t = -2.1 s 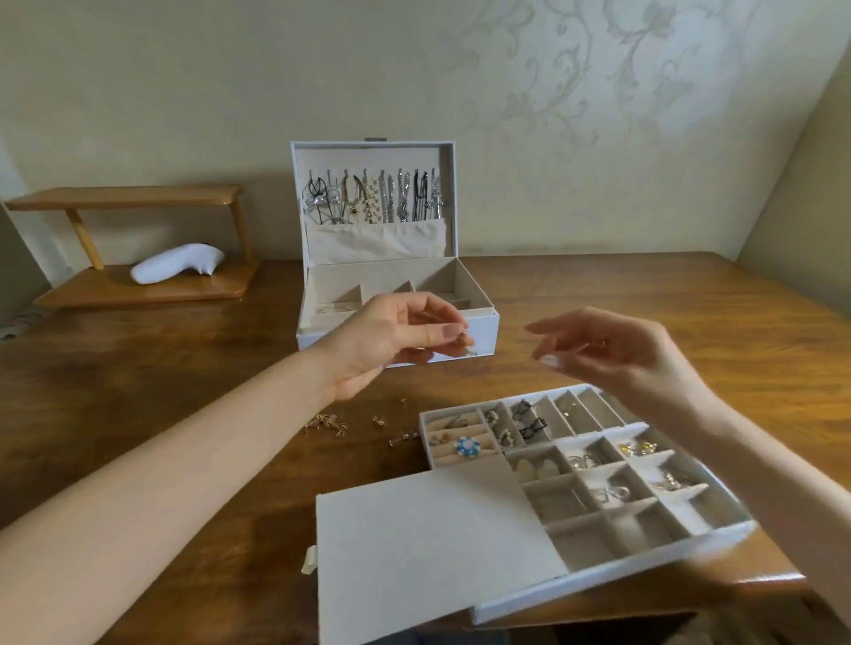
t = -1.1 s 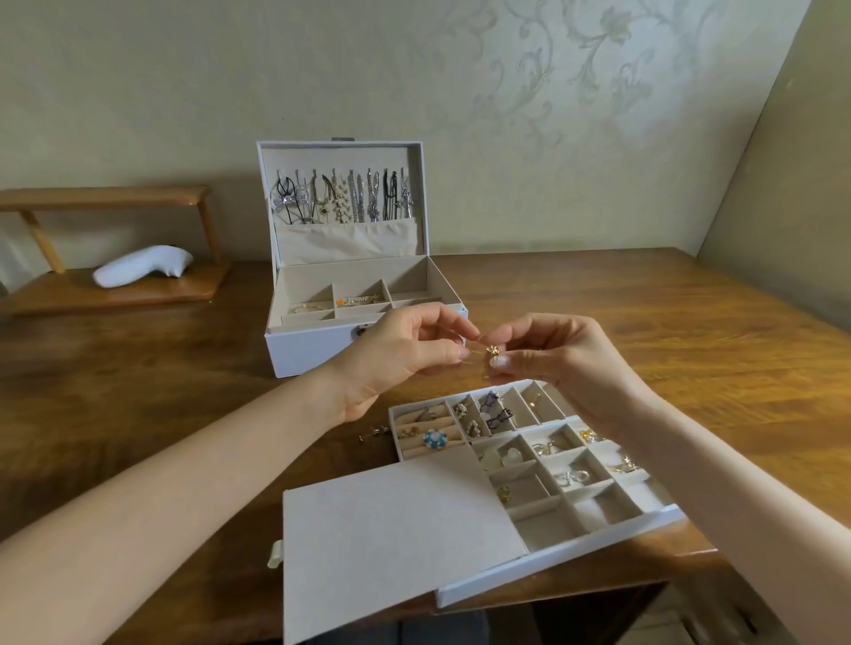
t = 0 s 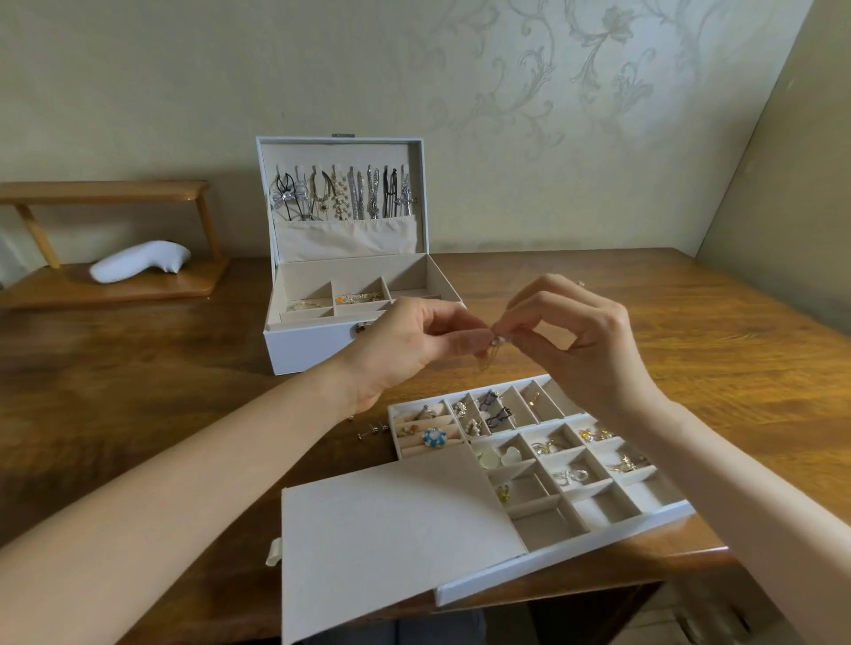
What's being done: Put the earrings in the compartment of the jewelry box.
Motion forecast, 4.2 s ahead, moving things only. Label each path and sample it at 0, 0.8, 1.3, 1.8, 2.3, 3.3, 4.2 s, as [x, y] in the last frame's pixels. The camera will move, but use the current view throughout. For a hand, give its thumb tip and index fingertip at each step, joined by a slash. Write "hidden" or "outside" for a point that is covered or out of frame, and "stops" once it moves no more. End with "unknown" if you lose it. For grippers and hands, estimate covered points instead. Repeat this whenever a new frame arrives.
long gold dangling earring: [495, 346] [492, 345] [519, 431] [538, 525] [542, 526] stops
left hand: [496, 339]/[504, 341] [495, 343]/[483, 343] [518, 433]/[506, 427] [437, 402]/[442, 409] [417, 394]/[417, 403] [444, 593]/[444, 535] [323, 412]/[312, 414]
right hand: [502, 325]/[497, 328] [498, 348]/[502, 343] [522, 437]/[528, 428] [538, 521]/[549, 521] [544, 511]/[543, 512] [636, 448]/[644, 454] [642, 447]/[649, 447]

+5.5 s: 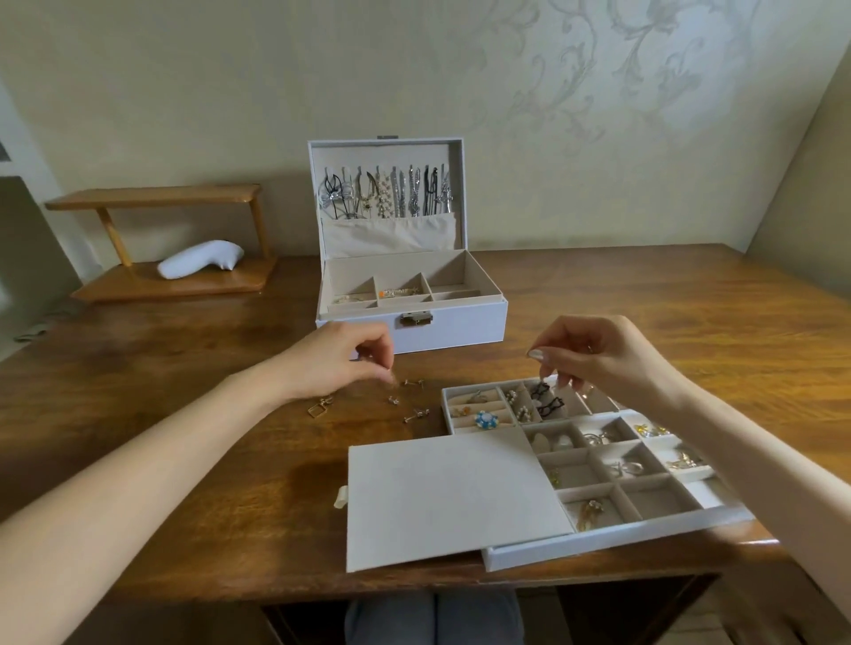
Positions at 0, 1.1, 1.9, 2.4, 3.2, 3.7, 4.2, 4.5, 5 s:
sparkly crystal earring: [387, 376] [590, 343] [594, 340] [585, 353] [594, 378] [677, 458] [597, 499] [601, 507] [608, 513]
left hand: [397, 378]/[392, 371] [575, 355]/[580, 321] [590, 345]/[573, 331] [572, 359]/[578, 344] [591, 388]/[591, 405] [675, 483]/[674, 473] [598, 507]/[596, 504] [605, 508]/[599, 503] [463, 367]/[465, 369]
right hand: [536, 355]/[534, 359] [593, 355]/[580, 336] [600, 346]/[586, 335] [587, 359]/[575, 340] [608, 392]/[588, 370] [677, 454]/[673, 445] [609, 502]/[604, 499] [606, 509]/[608, 510] [587, 452]/[599, 451]

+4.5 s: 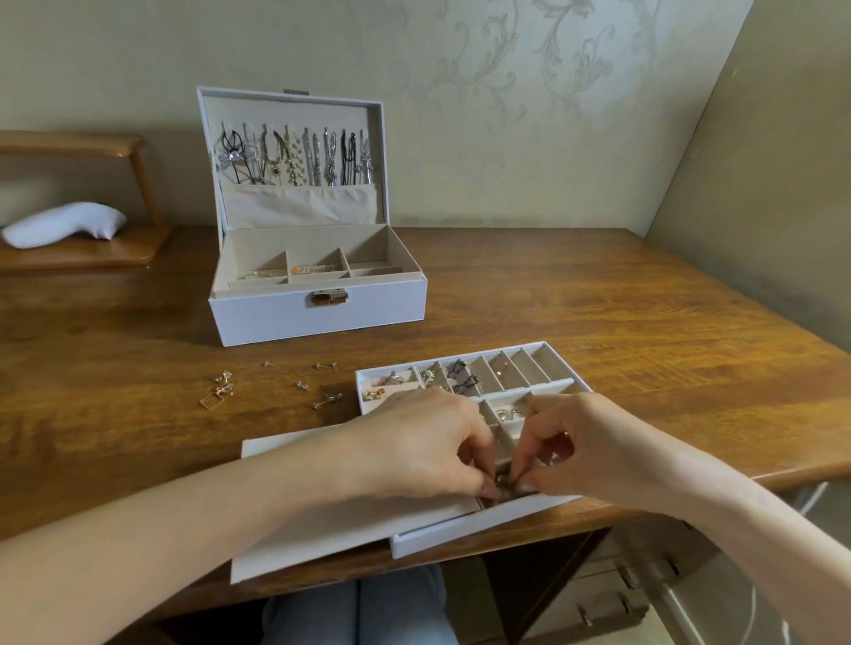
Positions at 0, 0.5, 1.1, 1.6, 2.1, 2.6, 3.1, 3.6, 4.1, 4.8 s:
rose gold geometric earring: [210, 399] [210, 399] [210, 399] [218, 390] [347, 312] [458, 326] [457, 338] [485, 346] [509, 346] [516, 337]
left hand: [509, 485]/[504, 480] [370, 350]/[372, 351] [212, 384]/[209, 361] [237, 403]/[229, 395] [361, 315]/[359, 308] [453, 334]/[455, 324] [455, 322]/[456, 318] [480, 336]/[482, 330] [506, 353]/[506, 349] [515, 345]/[516, 343]
right hand: [510, 484]/[511, 486] [493, 431]/[504, 429] [269, 361]/[253, 362] [232, 371]/[237, 363] [362, 330]/[365, 316] [477, 344]/[473, 329] [469, 342]/[464, 331] [510, 343]/[503, 324] [526, 367]/[513, 340] [518, 351]/[520, 327]

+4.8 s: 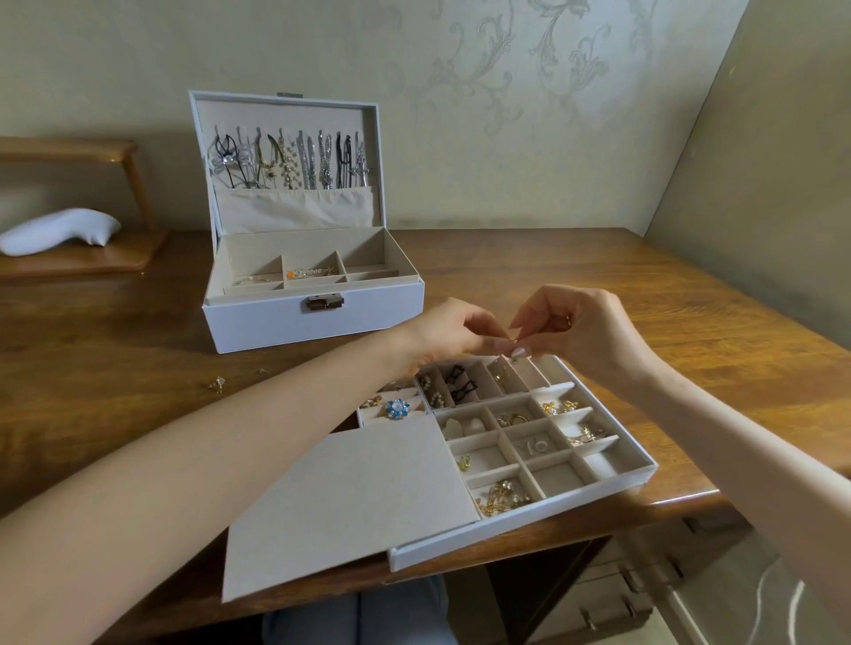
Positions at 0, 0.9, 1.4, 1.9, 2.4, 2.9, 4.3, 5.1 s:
rose gold geometric earring: [515, 342] [496, 314] [501, 322] [503, 314] [504, 314] [519, 324] [505, 380] [513, 385]
left hand: [515, 349]/[515, 346] [502, 308]/[507, 316] [501, 311]/[511, 320] [503, 306]/[510, 312] [495, 307]/[502, 316] [515, 333]/[514, 313] [515, 370]/[506, 367] [517, 380]/[510, 374]
right hand: [517, 354]/[519, 330] [523, 345]/[521, 316] [508, 345]/[512, 314] [511, 335]/[509, 322] [515, 325]/[513, 321] [513, 329]/[518, 320] [548, 336]/[551, 336] [530, 384]/[526, 373]

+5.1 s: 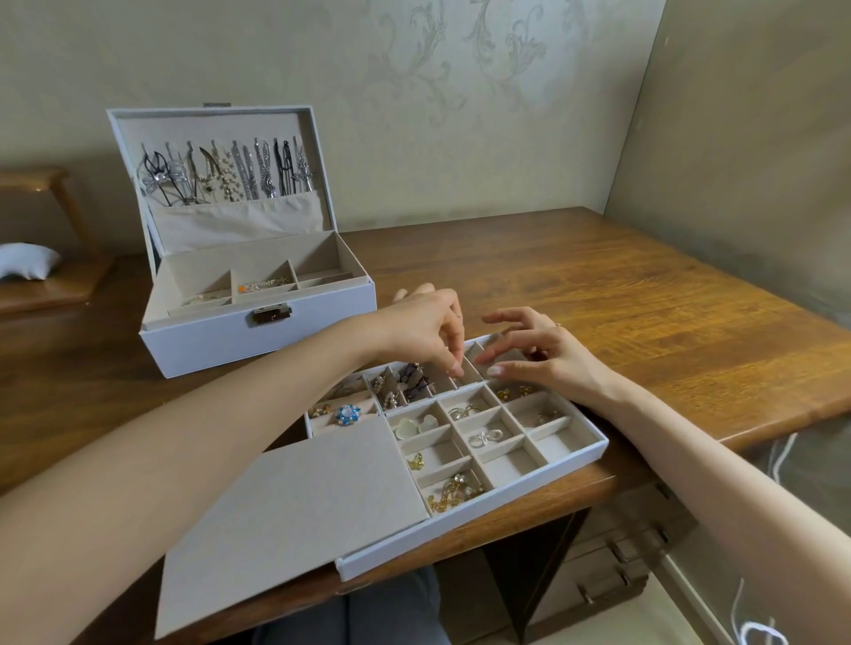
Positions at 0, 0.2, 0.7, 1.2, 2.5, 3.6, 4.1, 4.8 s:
small gold cluster earring: [164, 411] [164, 411] [164, 411] [164, 411] [180, 390] [450, 431] [439, 455] [439, 455]
left hand: [472, 371]/[464, 366] [473, 370]/[465, 367] [471, 369]/[462, 366] [474, 363]/[465, 353] [190, 393]/[177, 392] [460, 428]/[453, 425] [416, 370]/[414, 365] [285, 431]/[265, 415]
right hand: [485, 373]/[479, 363] [478, 374]/[471, 372] [480, 369]/[468, 371] [478, 370]/[468, 372] [281, 349]/[274, 348] [538, 321]/[532, 320] [538, 325]/[534, 324] [267, 398]/[262, 398]

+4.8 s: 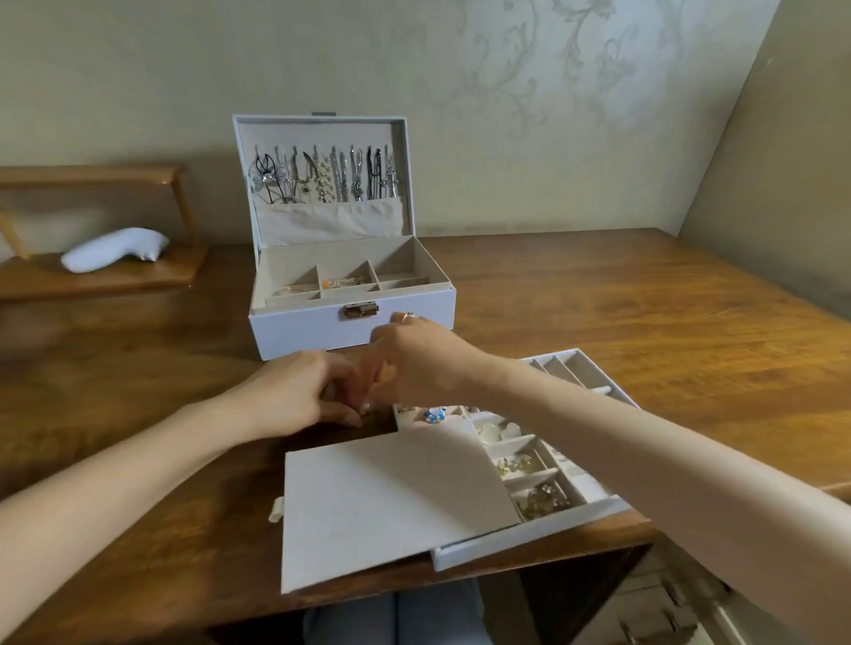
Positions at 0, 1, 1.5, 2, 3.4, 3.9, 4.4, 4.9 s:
white jewelry tray with compartments: [525, 447] [525, 447] [536, 447] [556, 427] [542, 390] [526, 387] stops
grey tray cover flap with pull tab: [392, 496] [589, 416] [576, 416] stops
left hand: [368, 421]/[354, 404] [528, 324]/[535, 316] [375, 431]/[396, 348] [312, 425]/[325, 343] [313, 351]/[318, 340] [312, 371]/[306, 372] [337, 366]/[340, 359] [338, 360]/[339, 358]
right hand: [357, 389]/[351, 388] [613, 285]/[573, 319] [550, 356]/[547, 360] [570, 352]/[568, 357] [538, 334]/[555, 334] [532, 322]/[534, 328] [529, 311]/[537, 316] [542, 314]/[540, 319]

